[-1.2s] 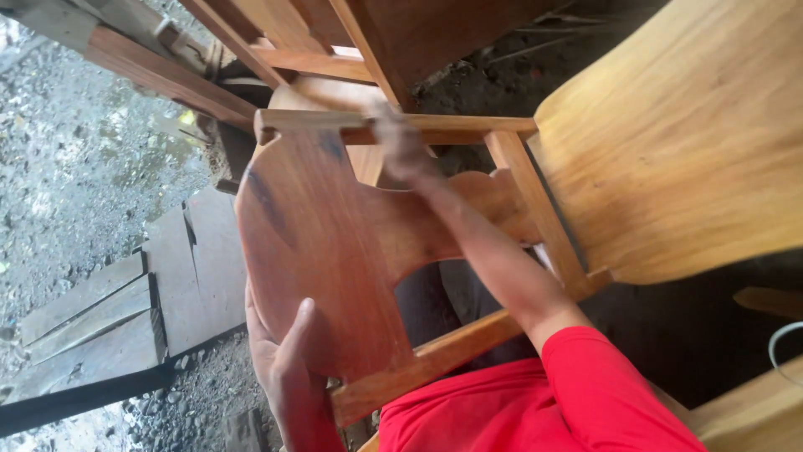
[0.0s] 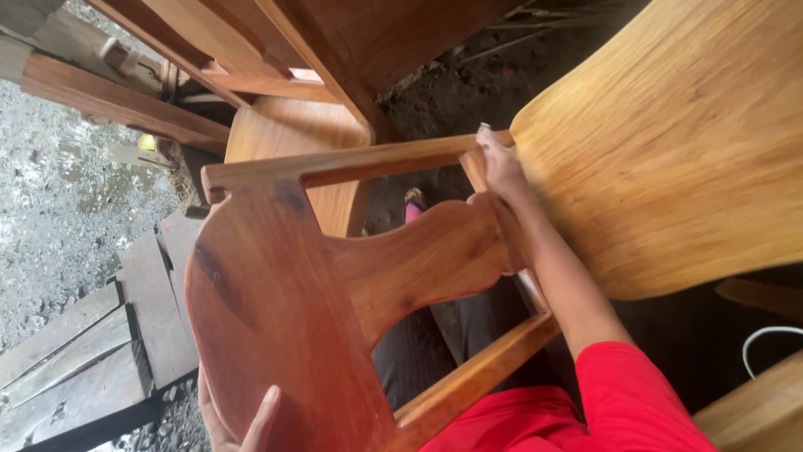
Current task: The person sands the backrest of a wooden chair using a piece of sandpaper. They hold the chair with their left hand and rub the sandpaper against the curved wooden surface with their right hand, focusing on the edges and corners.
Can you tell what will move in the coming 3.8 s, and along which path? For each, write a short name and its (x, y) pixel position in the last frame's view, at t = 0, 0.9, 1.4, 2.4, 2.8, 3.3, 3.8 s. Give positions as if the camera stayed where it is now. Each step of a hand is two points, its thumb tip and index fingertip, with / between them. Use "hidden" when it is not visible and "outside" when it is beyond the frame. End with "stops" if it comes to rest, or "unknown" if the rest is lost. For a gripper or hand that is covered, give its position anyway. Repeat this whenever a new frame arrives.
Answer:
wooden chair with reddish backrest: (445, 251) (455, 246) (453, 246) (431, 264) (432, 259) stops
small folded piece of sandpaper: (484, 131) (258, 188) (259, 178) (376, 173) (324, 176) (317, 171) (328, 170)
left hand: (266, 402)/(200, 351) (270, 404)/(202, 356) (266, 404)/(202, 351) (271, 395)/(204, 347) stops
right hand: (484, 148)/(476, 134) (301, 208)/(236, 186) (295, 194)/(239, 174) (374, 183)/(367, 175) (318, 189)/(336, 180) (307, 179)/(325, 179) (341, 185)/(338, 179)

